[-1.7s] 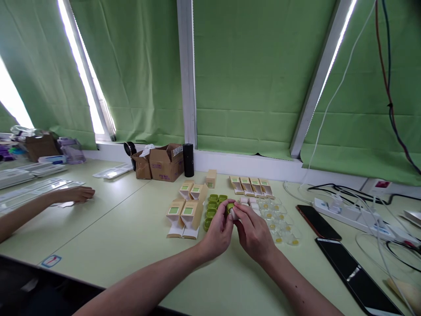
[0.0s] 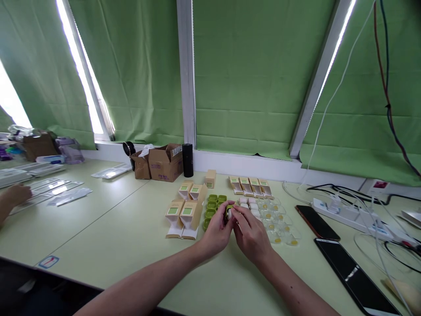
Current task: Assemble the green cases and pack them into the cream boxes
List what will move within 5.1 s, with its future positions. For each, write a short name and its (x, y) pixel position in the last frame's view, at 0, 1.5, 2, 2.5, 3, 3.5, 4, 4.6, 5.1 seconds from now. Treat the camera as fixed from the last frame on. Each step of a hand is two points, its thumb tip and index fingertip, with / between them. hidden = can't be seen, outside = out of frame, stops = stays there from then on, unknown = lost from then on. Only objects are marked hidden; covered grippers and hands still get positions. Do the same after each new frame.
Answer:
green case lid with white insert: (230, 212) (234, 210) (234, 209) (235, 208) (233, 211) (227, 203) (221, 198) stops
clear plastic case base: (276, 238) (276, 238) (276, 238) (276, 238) (276, 238) (276, 237) (275, 236) (263, 220) (242, 206)
left hand: (236, 215)/(235, 203) (232, 212)/(236, 201) (227, 205)/(233, 202) (225, 213)/(234, 200) (229, 215)/(237, 203) (231, 207)/(229, 202) (221, 197)/(222, 204) stops
right hand: (236, 219)/(229, 209) (236, 220)/(236, 202) (239, 217)/(239, 204) (242, 208)/(242, 201) (242, 207)/(237, 212) (251, 202)/(245, 204) (270, 216)/(269, 214) (270, 222)/(270, 225) (247, 202)/(246, 199)

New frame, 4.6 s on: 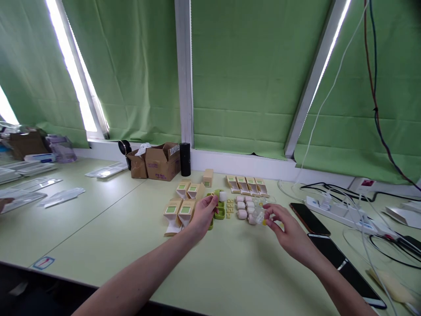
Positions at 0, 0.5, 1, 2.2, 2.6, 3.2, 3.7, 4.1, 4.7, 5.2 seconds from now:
green case lid with white insert: (220, 197) (217, 196) (218, 195) (220, 197) (221, 199) (224, 203) (225, 204) (226, 206) (227, 210) (228, 210)
clear plastic case base: (259, 217) (239, 204) (238, 207) (231, 209) (231, 211) (231, 211) (231, 212) (231, 212) (229, 215) (229, 215)
left hand: (218, 196)/(220, 202) (217, 195)/(219, 201) (217, 195)/(219, 201) (220, 197)/(220, 200) (223, 199)/(224, 202) (228, 204)/(228, 202) (229, 205)/(229, 203) stops
right hand: (266, 219)/(266, 222) (244, 200)/(243, 197) (247, 200)/(240, 201) (232, 212)/(237, 202) (236, 209)/(237, 203) (236, 210)/(237, 203) (236, 210)/(238, 202) (235, 211)/(237, 202) (230, 217)/(232, 202) (230, 217)/(233, 203)

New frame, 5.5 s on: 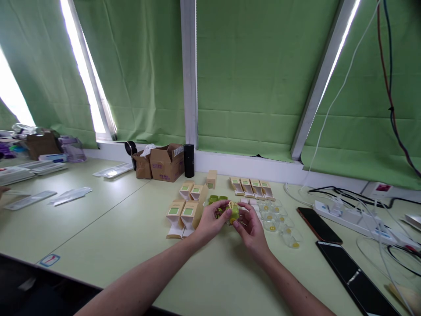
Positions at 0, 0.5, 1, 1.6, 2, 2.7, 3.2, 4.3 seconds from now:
green case lid with white insert: (232, 212) (237, 211) (237, 211) (240, 210) (239, 208) (237, 210) (237, 212) (236, 229)
clear plastic case base: (234, 218) (237, 215) (239, 215) (242, 212) (243, 211) (242, 211) (243, 212) (236, 238)
left hand: (233, 209)/(232, 203) (231, 214)/(231, 202) (233, 219)/(233, 203) (235, 221)/(235, 205) (234, 218)/(233, 204) (238, 221)/(233, 201) (235, 222)/(233, 205) (237, 244)/(236, 227)
right hand: (234, 220)/(238, 205) (240, 215)/(242, 203) (243, 213)/(242, 204) (249, 211)/(245, 206) (249, 210)/(245, 203) (240, 218)/(250, 201) (242, 217)/(249, 201) (252, 213)/(255, 202)

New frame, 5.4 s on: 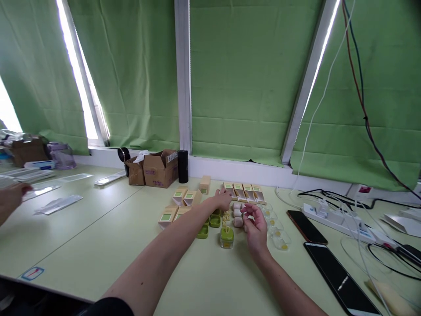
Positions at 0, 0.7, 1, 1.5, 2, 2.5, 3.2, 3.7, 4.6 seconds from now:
cream box with green label: (229, 189) (221, 182) (221, 175) (236, 198) (241, 199) (237, 210) (224, 218) (214, 198) (224, 204)
left hand: (225, 209)/(232, 206) (219, 190)/(226, 181) (213, 195)/(223, 183) (210, 232)/(229, 224) (214, 220)/(221, 207) (222, 215)/(225, 199) (215, 218)/(217, 212) (214, 211)/(209, 194) (218, 206)/(216, 199)
right hand: (244, 214)/(245, 206) (245, 212)/(247, 204) (243, 209)/(244, 204) (246, 201)/(242, 203) (242, 208)/(242, 200) (238, 217)/(238, 203) (240, 217)/(241, 205) (239, 218)/(240, 206) (234, 221)/(230, 207)

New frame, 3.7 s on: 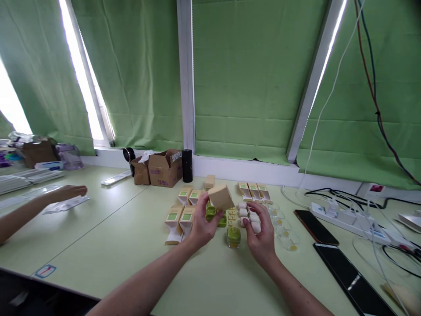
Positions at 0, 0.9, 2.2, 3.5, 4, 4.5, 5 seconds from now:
cream box with green label: (221, 197) (231, 204) (232, 209) (234, 211) (237, 209) (233, 207) (232, 205)
left hand: (221, 210)/(215, 193) (224, 205)/(222, 198) (228, 213)/(229, 203) (230, 218)/(232, 206) (239, 239)/(234, 200) (231, 223)/(229, 200) (229, 218)/(225, 201)
right hand: (246, 218)/(247, 206) (242, 220)/(237, 207) (242, 219)/(238, 204) (241, 216)/(241, 206) (243, 215)/(243, 203) (242, 218)/(239, 205) (241, 220)/(237, 206)

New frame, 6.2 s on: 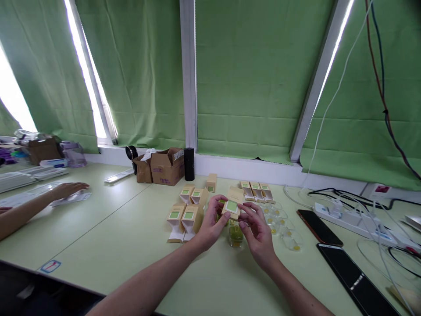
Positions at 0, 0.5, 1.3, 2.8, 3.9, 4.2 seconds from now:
cream box with green label: (234, 205) (235, 206) (233, 206) (235, 204) (236, 198) (237, 195)
right hand: (242, 221)/(239, 206) (242, 220)/(240, 206) (240, 222)/(238, 207) (242, 218)/(241, 207) (243, 216)/(241, 202) (244, 216)/(248, 196)

